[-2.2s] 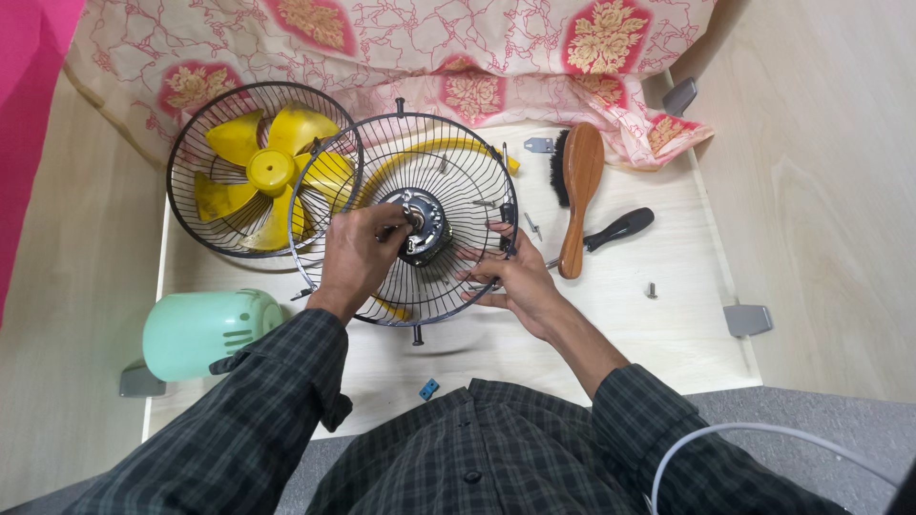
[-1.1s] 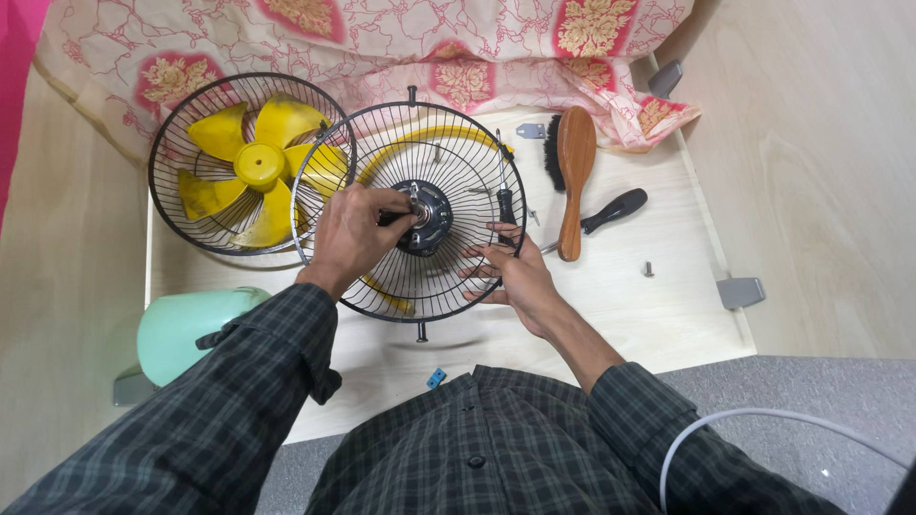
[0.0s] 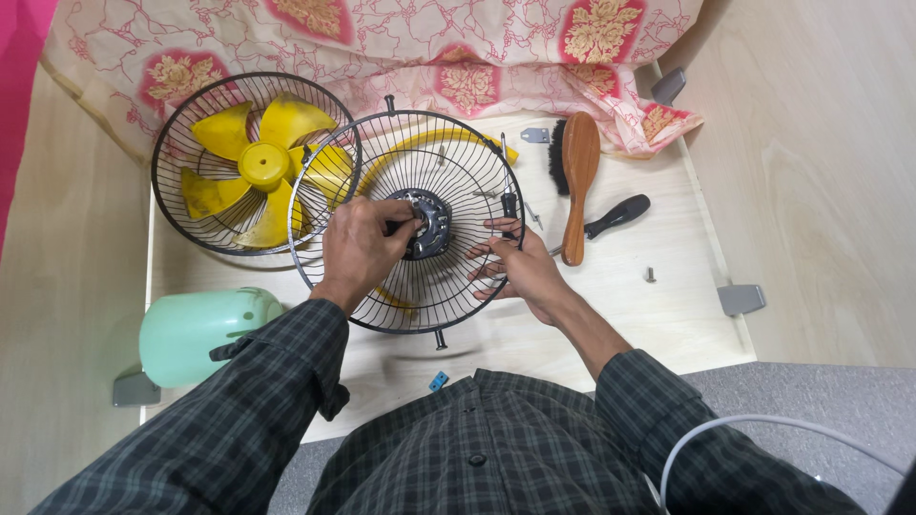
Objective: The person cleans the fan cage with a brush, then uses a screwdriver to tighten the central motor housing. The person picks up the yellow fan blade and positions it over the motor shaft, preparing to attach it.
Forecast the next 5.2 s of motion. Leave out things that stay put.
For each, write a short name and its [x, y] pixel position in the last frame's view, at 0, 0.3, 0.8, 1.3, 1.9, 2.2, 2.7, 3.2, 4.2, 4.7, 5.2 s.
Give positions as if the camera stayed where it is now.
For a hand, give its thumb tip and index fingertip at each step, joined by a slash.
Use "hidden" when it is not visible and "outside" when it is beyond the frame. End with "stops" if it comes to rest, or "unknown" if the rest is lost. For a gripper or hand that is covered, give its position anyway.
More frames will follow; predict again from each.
left hand: [413, 225]/[412, 215] [413, 227]/[399, 201] [417, 230]/[405, 202] [417, 231]/[405, 201] [414, 231]/[404, 200] [415, 228]/[410, 215] [415, 228]/[410, 214] [412, 231]/[405, 217] [403, 228]/[376, 182] [395, 219]/[385, 187] [413, 215]/[409, 197]
right hand: [496, 238]/[484, 228] [496, 234]/[483, 228] [497, 226]/[484, 228] [500, 206]/[488, 217] [506, 212]/[497, 220] [506, 200]/[495, 212] [512, 201]/[499, 214] [511, 199]/[498, 212] [426, 245]/[413, 203] [422, 225]/[408, 199] [433, 273]/[418, 197]

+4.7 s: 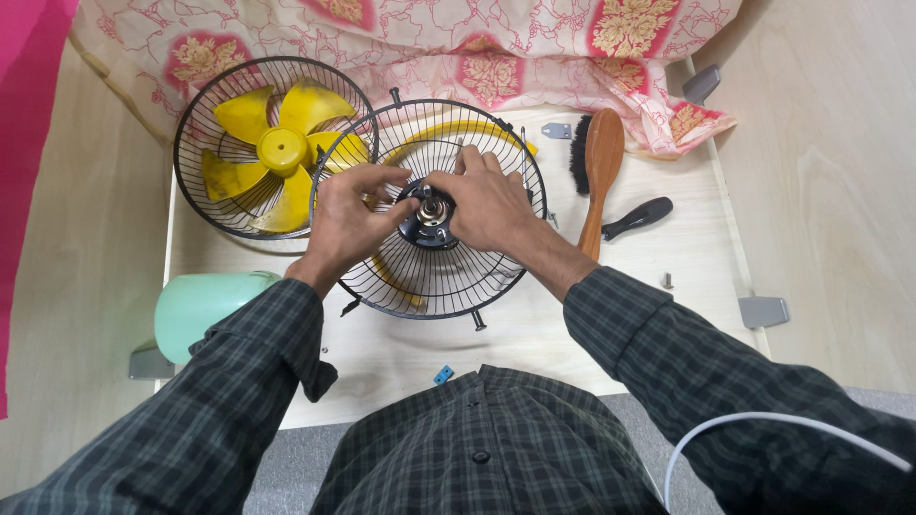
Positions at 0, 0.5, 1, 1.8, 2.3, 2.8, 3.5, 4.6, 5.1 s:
short black-handled screwdriver: [527, 196] [527, 196] [527, 196] [527, 196] [527, 196] [527, 196] [527, 196] [504, 204] [506, 198]
left hand: [411, 210]/[403, 177] [430, 207]/[426, 188] [431, 212]/[427, 193] [437, 224]/[422, 206] stops
right hand: [438, 217]/[426, 191] [448, 267]/[436, 189] [441, 274]/[434, 192] [443, 271]/[448, 180] [573, 156]/[563, 151] [558, 225]/[556, 204] [544, 207]/[552, 201] [509, 271]/[505, 251] [542, 244]/[534, 236]

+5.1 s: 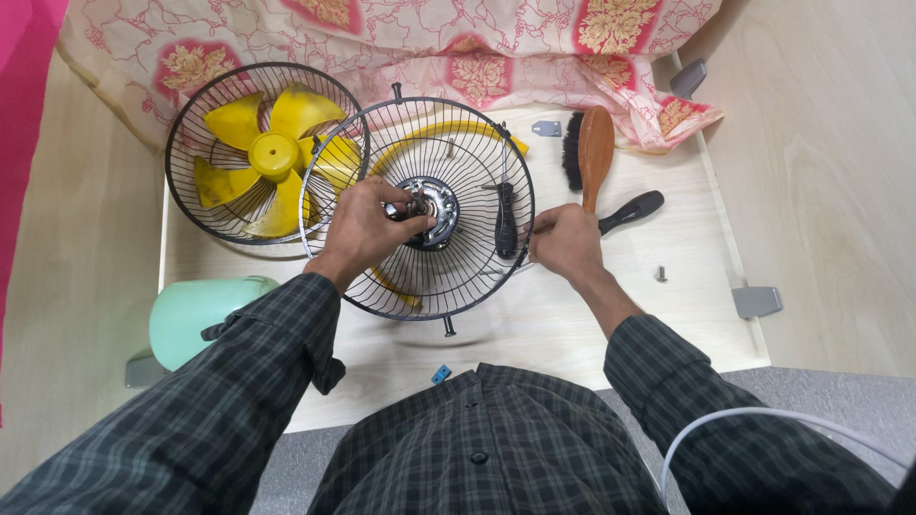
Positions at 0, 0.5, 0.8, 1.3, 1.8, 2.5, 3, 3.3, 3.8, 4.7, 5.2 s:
long black-handled screwdriver: [617, 217] [617, 217] [617, 217] [617, 217] [617, 217] [617, 217] [617, 217] [617, 217] [617, 217] [602, 220] [626, 119]
long metal screw: [544, 214] [543, 214] [529, 197] [497, 157] [426, 234] [425, 228] [424, 231] [423, 231] hidden hidden hidden
left hand: [428, 226]/[415, 209] [428, 226]/[413, 207] [428, 226]/[412, 203] [428, 228]/[409, 206] [425, 224]/[408, 203] [423, 224]/[409, 201] [424, 223]/[409, 202] [413, 222]/[412, 195] [427, 244]/[422, 224] stops
right hand: [535, 242]/[527, 235] [545, 224]/[544, 209] [545, 223]/[543, 217] [500, 168]/[498, 159] [429, 241]/[431, 230] [430, 235]/[429, 226] [426, 238]/[429, 231] [429, 243]/[427, 229] [596, 182]/[601, 179] [608, 205]/[649, 185] [624, 102]/[653, 43]

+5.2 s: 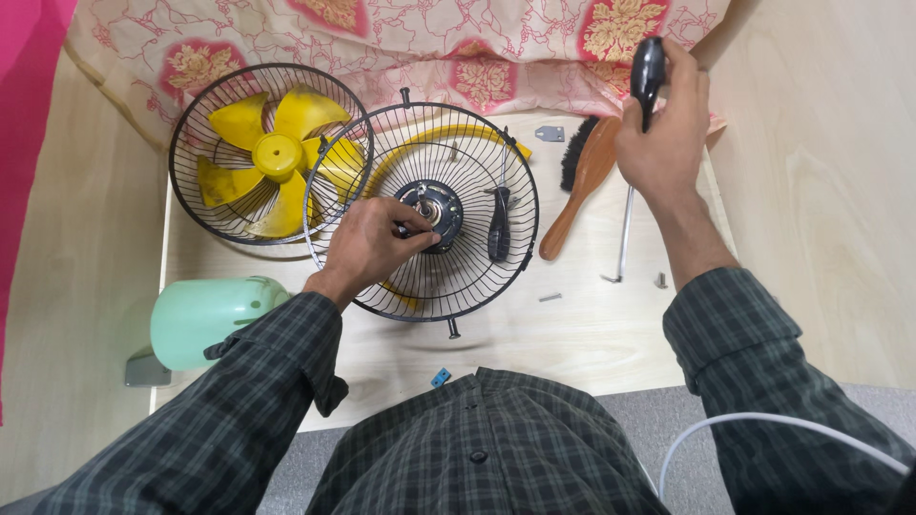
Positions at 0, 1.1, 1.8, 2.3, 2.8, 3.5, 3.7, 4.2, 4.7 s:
long black-handled screwdriver: [641, 126] [455, 108] [493, 98] [612, 158] [606, 207] [592, 188] stops
short black-handled screwdriver: [501, 209] [501, 209] [501, 209] [501, 209] [501, 209] [501, 209] [501, 209] [516, 196] [563, 124]
right hand: [634, 105]/[666, 46] [463, 96]/[517, 12] [500, 89]/[560, 19] [634, 131]/[666, 125] [612, 181]/[630, 174] [555, 180]/[564, 176] [514, 204]/[529, 201] [514, 202]/[520, 209] [567, 148]/[566, 149]

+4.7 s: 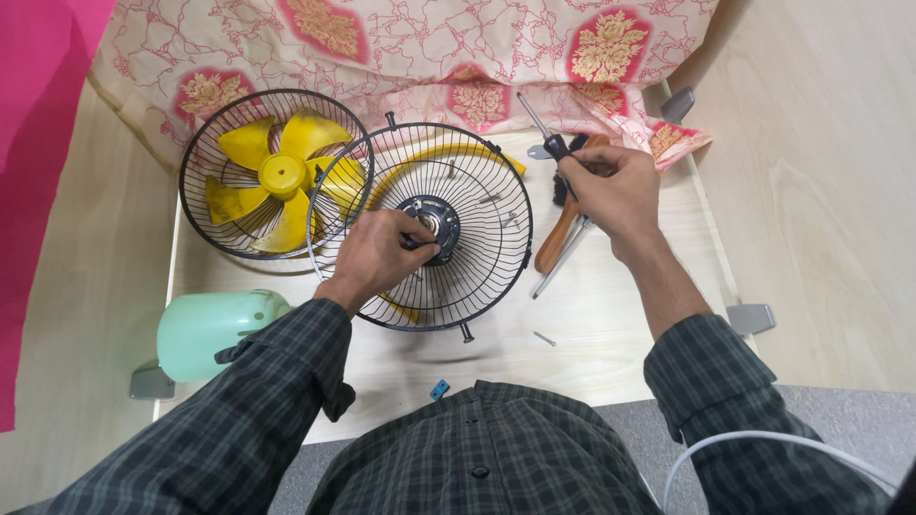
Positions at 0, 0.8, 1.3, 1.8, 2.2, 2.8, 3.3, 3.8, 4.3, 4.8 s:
short black-handled screwdriver: [557, 147] [427, 178] hidden hidden hidden hidden hidden [318, 79] [354, 152] [350, 161]
left hand: [432, 253]/[429, 239] [430, 253]/[428, 237] [435, 257]/[430, 242] [441, 258]/[434, 244] [445, 257]/[439, 246] [450, 253]/[445, 242] [453, 250]/[438, 245] [442, 246]/[429, 244] [435, 237]/[434, 219] [429, 243]/[421, 239]
right hand: [563, 164]/[563, 165] [446, 201]/[451, 157] [442, 215]/[444, 171] [431, 201]/[452, 170] [420, 182]/[439, 115] [445, 178]/[450, 113] [429, 181]/[446, 124] [393, 176]/[404, 122] [367, 202]/[363, 161] [399, 184]/[371, 146]

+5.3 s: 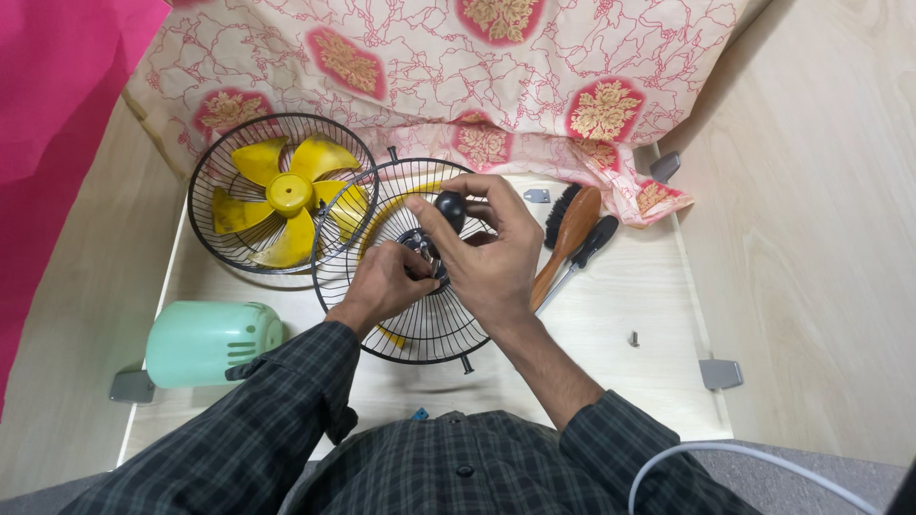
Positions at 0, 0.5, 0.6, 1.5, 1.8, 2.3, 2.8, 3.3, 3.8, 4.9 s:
short black-handled screwdriver: [448, 215] [464, 212] [464, 211] [443, 222] [438, 234] [450, 227] [449, 224] [450, 228] [538, 211] [484, 219]
left hand: [435, 286]/[429, 272] [416, 268]/[405, 235] [422, 265]/[401, 227] [428, 264]/[419, 255] [432, 262]/[414, 260] [441, 292]/[435, 275] [436, 282]/[425, 276] [438, 282]/[431, 269] [431, 279]/[431, 272] [429, 286]/[427, 272]
right hand: [417, 208]/[441, 189] [444, 225]/[469, 174] [444, 225]/[469, 174] [431, 241]/[446, 187] [419, 245]/[422, 196] [424, 235]/[435, 193] [440, 236]/[441, 176] [427, 236]/[440, 174] [516, 209]/[530, 174] [454, 214]/[470, 192]

